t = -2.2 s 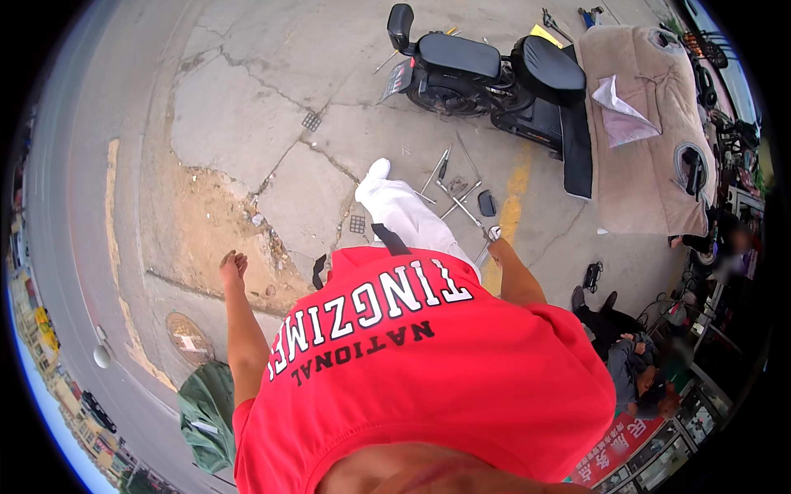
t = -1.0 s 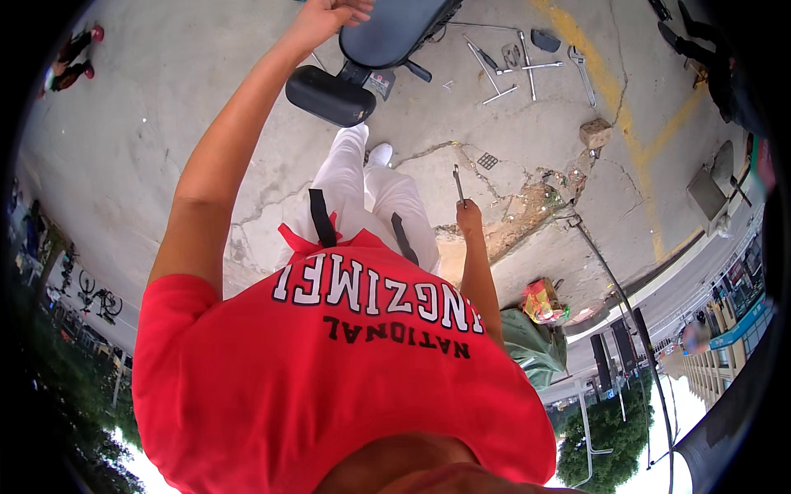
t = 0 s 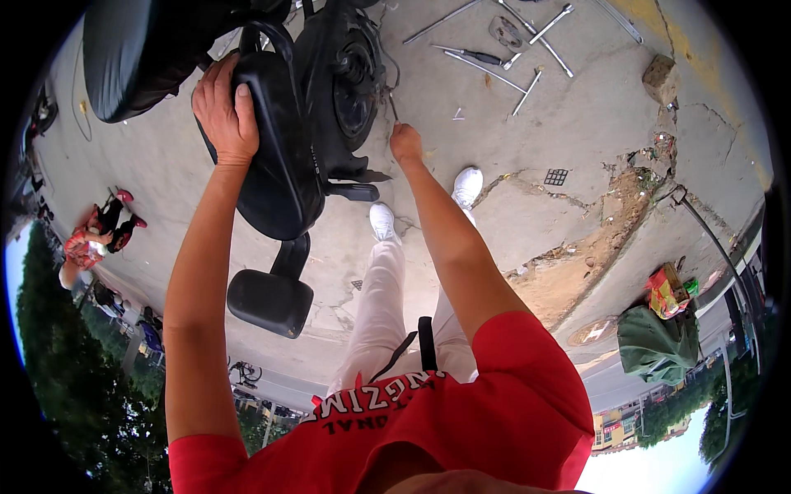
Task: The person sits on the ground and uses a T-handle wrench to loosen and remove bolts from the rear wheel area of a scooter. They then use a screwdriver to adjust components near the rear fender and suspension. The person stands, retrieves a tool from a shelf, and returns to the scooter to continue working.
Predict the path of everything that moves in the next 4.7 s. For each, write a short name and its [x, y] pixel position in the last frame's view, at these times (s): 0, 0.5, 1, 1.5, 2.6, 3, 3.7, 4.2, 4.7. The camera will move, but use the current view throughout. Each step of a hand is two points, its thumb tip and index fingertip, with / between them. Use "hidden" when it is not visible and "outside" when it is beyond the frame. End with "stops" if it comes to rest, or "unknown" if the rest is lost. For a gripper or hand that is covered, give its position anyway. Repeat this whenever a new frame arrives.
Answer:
left hand: [245, 84]/[237, 54] [240, 79]/[236, 51] [235, 73]/[231, 47] [231, 72]/[227, 44] [238, 66]/[234, 41] [251, 82]/[225, 61] [256, 252]/[251, 251] stops
right hand: [398, 121]/[398, 133] [396, 135]/[401, 132] [391, 127]/[397, 113] [391, 121]/[395, 125] [382, 120]/[400, 116] [437, 182]/[443, 180] [311, 223]/[313, 220] [326, 210]/[335, 203] [314, 231]/[313, 228]

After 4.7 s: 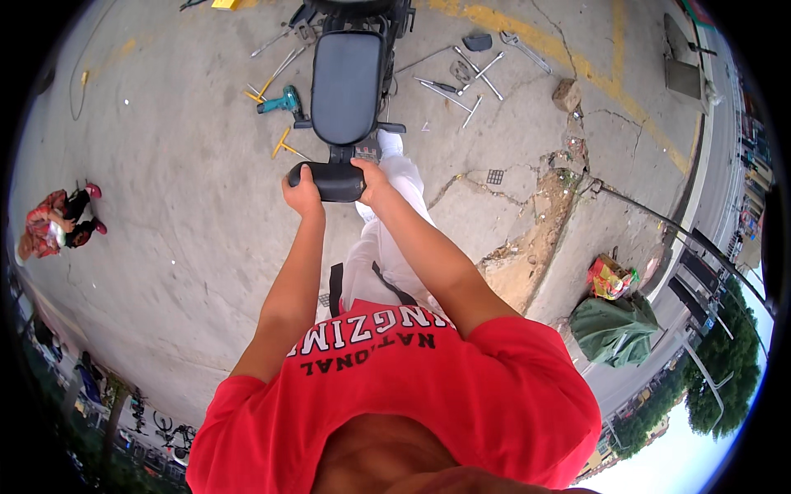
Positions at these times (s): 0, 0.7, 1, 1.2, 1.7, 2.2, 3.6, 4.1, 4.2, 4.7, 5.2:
silver combination wrench: hidden hidden hidden hidden hidden hidden [384, 113] [419, 77] [421, 108] [413, 123] [413, 123]
left hand: [305, 166]/[291, 173] [299, 175]/[290, 179] [308, 147]/[280, 136] [350, 104]/[343, 79] [348, 102]/[341, 77] [343, 96]/[343, 73] [331, 179]/[316, 160] [303, 189]/[296, 171] [314, 181]/[304, 163] [316, 176]/[304, 164] [307, 170]/[299, 165]
right hand: [352, 159]/[346, 163] [350, 170]/[345, 174] [357, 157]/[344, 168] [376, 171]/[366, 183] [381, 125]/[386, 119] [393, 82]/[394, 78] [382, 119]/[383, 122] [423, 76]/[421, 73] [424, 102]/[422, 99] [381, 96]/[384, 92] [377, 97]/[377, 89]

